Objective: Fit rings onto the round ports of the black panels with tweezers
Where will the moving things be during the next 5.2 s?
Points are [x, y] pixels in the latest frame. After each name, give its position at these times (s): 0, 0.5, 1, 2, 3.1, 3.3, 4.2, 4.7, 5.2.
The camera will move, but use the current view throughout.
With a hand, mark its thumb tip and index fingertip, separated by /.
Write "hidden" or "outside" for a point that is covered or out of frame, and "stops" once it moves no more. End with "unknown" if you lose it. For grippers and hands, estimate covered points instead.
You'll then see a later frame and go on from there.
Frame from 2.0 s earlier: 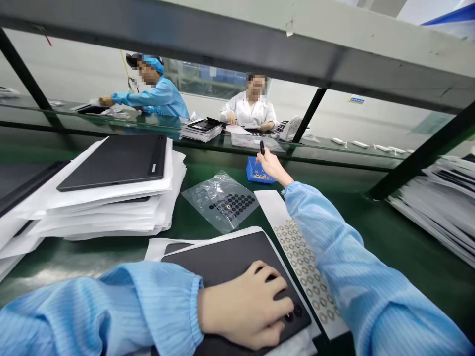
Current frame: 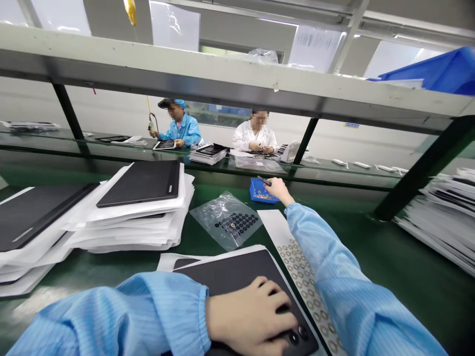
black tweezers: [263, 181] [222, 213] [229, 205] [220, 212] [229, 209] [229, 208] outside [313, 301] [299, 287]
small black ring: hidden hidden hidden hidden hidden hidden [263, 298] [268, 290] [275, 296]
left hand: [287, 350]/[286, 327] [214, 229]/[210, 231] [220, 217]/[222, 223] [221, 217]/[221, 217] unknown
right hand: [262, 188]/[264, 185] [217, 220]/[226, 224] [225, 214]/[227, 220] [221, 220]/[227, 224] [220, 213]/[223, 219] [220, 213]/[222, 219] [273, 306]/[271, 307] [279, 284]/[277, 293] [280, 298]/[281, 301]

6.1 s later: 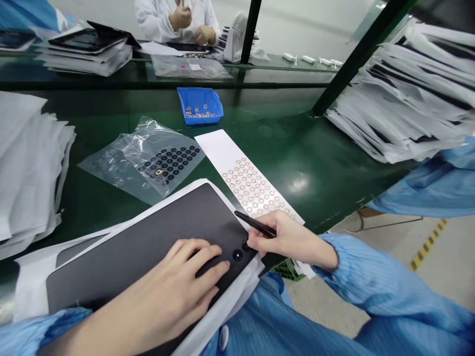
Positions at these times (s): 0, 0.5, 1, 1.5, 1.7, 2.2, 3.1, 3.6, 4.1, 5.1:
black tweezers: [256, 224] [250, 227] [308, 247] [298, 260] [297, 260] [297, 264] [297, 263] [297, 260] [309, 258] [113, 148]
left hand: [213, 280]/[228, 267] [214, 282]/[229, 269] [224, 259]/[251, 243] [225, 255]/[249, 245] [226, 256]/[249, 245] [225, 255]/[248, 245] [225, 255]/[248, 245] [225, 257]/[248, 244] [225, 260]/[246, 240] [231, 271]/[245, 235]
right hand: [250, 244]/[252, 248] [246, 244]/[258, 243] [278, 235]/[270, 248] [259, 243]/[266, 254] [259, 244]/[265, 255] [259, 245]/[262, 255] [260, 242]/[265, 252] [259, 246]/[264, 253] [272, 238]/[273, 251] [105, 159]/[111, 166]

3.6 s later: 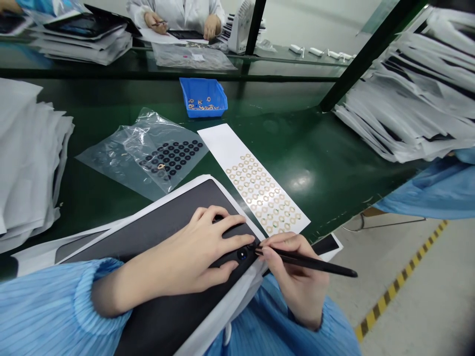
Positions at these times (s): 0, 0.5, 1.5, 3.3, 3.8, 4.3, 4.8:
black tweezers: [306, 261] [320, 260] [112, 139] [250, 150] [232, 155] [268, 144] [260, 144]
small black ring: [252, 246] [252, 246] hidden [205, 109] hidden hidden hidden
left hand: [229, 256]/[253, 243] [229, 258]/[251, 239] [235, 270]/[250, 234] unknown
right hand: [265, 246]/[271, 254] [279, 238]/[281, 251] [104, 152]/[110, 159] [233, 132]/[228, 153] [207, 159]/[225, 173] [256, 115]/[256, 150] [244, 145]/[251, 149]

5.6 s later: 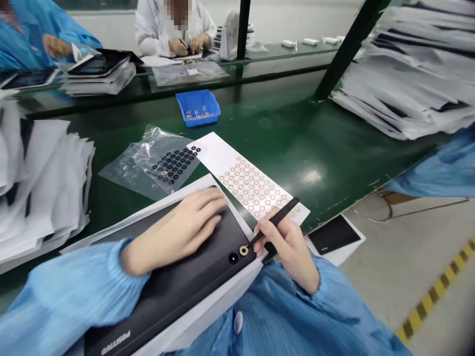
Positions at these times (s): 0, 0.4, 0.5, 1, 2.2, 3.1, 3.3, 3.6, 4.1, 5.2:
black tweezers: [273, 222] [274, 220] [276, 219] [276, 220] [292, 239] [306, 226] [285, 143] [192, 70] [175, 75] [184, 103]
left hand: [219, 217]/[230, 205] [228, 273]/[244, 261] [228, 273]/[244, 261] [228, 274]/[244, 263] [231, 268]/[246, 253] [228, 266]/[235, 261] [230, 268]/[236, 262] [234, 270]/[232, 257] [238, 262]/[231, 249] [232, 257]/[232, 250]
right hand: [260, 218]/[260, 231] [259, 218]/[260, 234] [259, 219]/[261, 234] [258, 220]/[261, 235] [268, 240]/[267, 240] [282, 232]/[280, 235] [249, 152]/[260, 159] [181, 75]/[181, 79] [171, 93]/[173, 87] [178, 109]/[182, 103]

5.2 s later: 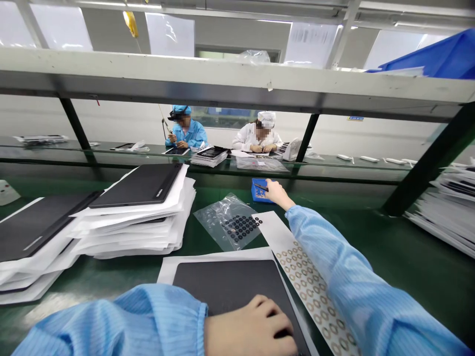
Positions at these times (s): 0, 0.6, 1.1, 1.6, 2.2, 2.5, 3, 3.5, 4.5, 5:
black tweezers: [262, 188] [243, 213] [248, 212] [250, 210] [240, 218] [242, 217] [239, 220] [245, 215] [313, 335] [307, 335]
clear plastic bag with black rings: [229, 221] [227, 211] [230, 213] [230, 212] [232, 208] [232, 208] [232, 207] [229, 213] [236, 216] [236, 216]
left hand: outside/[286, 348] [242, 236]/[235, 252] [231, 231]/[231, 234] unknown
right hand: [257, 190]/[259, 187] [232, 223]/[237, 227] [240, 217]/[242, 221] [244, 215]/[245, 213] [235, 221]/[236, 224] [236, 223]/[237, 227] [235, 223]/[240, 230] [236, 221]/[242, 225] [303, 353]/outside outside

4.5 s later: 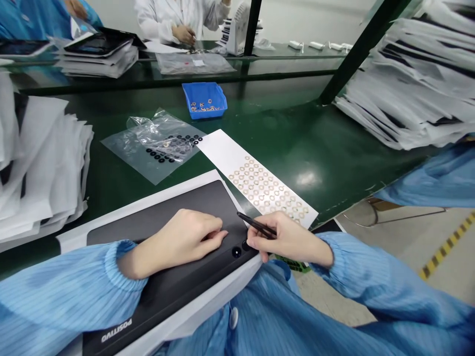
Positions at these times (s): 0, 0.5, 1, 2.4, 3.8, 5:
black tweezers: [257, 225] [252, 227] [293, 230] [294, 242] [292, 238] [290, 232]
left hand: [225, 232]/[203, 240] [225, 230]/[204, 241] [233, 251]/[245, 246] [227, 257]/[236, 254] [228, 257]/[237, 255] [227, 255]/[232, 254]
right hand: [249, 242]/[252, 246] [249, 243]/[255, 246] [286, 208]/[268, 239] [262, 231]/[262, 244] [259, 232]/[261, 242] [259, 233]/[260, 246]

